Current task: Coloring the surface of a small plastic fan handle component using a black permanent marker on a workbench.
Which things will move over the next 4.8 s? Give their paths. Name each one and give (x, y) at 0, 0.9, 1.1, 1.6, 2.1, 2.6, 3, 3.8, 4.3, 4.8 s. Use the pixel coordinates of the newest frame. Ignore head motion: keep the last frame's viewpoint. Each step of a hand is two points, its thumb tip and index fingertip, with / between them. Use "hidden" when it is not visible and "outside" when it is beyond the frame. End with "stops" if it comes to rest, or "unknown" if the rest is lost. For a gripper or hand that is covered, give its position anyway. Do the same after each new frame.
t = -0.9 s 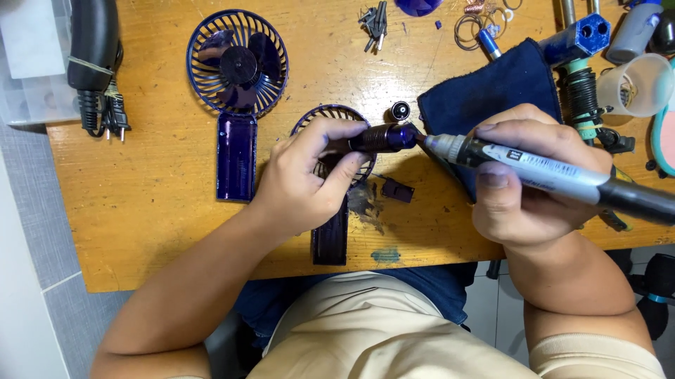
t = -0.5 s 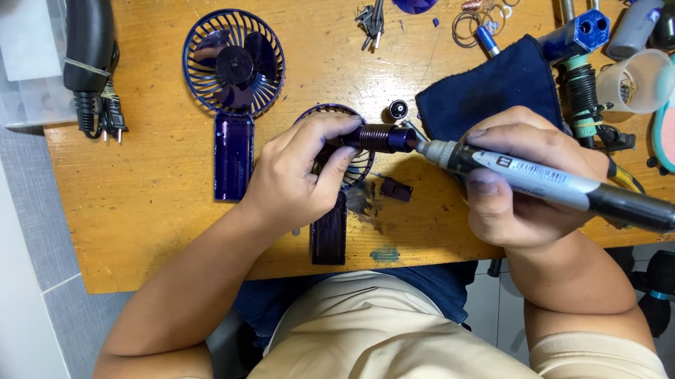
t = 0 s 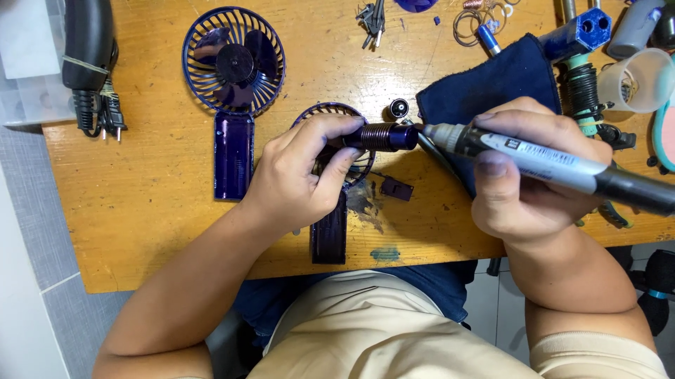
black and silver permanent marker: (548, 166) (555, 175) (528, 148) (443, 138) (500, 123) (438, 147) (440, 158) (503, 197) (496, 194) (497, 201)
ribbed dark purple cylindrical handle part: (371, 138) (368, 122) (350, 104) (369, 144) (393, 131) (362, 150) (359, 157) (357, 150) stops
left hand: (350, 150)/(355, 123) (354, 148)/(350, 120) (343, 145)/(348, 134) (373, 175)/(380, 145) (376, 186)/(324, 74) (367, 164)/(378, 142) (365, 165)/(376, 148) (359, 162)/(367, 138) (351, 156)/(370, 138) (352, 155)/(368, 137)
right hand: (488, 149)/(486, 119) (495, 157)/(487, 134) (491, 135)/(509, 99) (392, 173)/(409, 107) (428, 153)/(481, 112) (384, 170)/(409, 141) (384, 184)/(413, 151) (447, 194)/(449, 149) (434, 192)/(436, 153) (430, 193)/(433, 156)

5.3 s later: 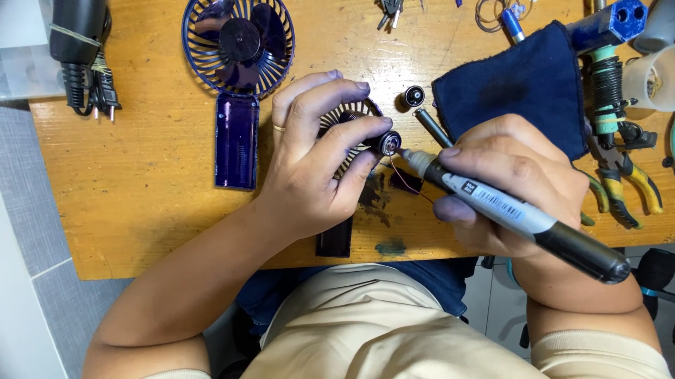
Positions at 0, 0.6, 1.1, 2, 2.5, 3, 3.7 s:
black and silver permanent marker: (508, 211) (512, 208) (503, 209) (490, 190) (478, 200) stops
left hand: (368, 143)/(382, 126) (359, 146)/(390, 127) (372, 146)/(393, 133) (370, 139)/(384, 127) (372, 143)/(375, 128) (366, 133)/(369, 129) (366, 137)/(367, 137)
right hand: (439, 198)/(448, 156) (447, 198)/(451, 151) (450, 202)/(442, 158) (446, 186)/(417, 176) (430, 194)/(424, 151) (422, 186)/(420, 150) (423, 186)/(422, 152)

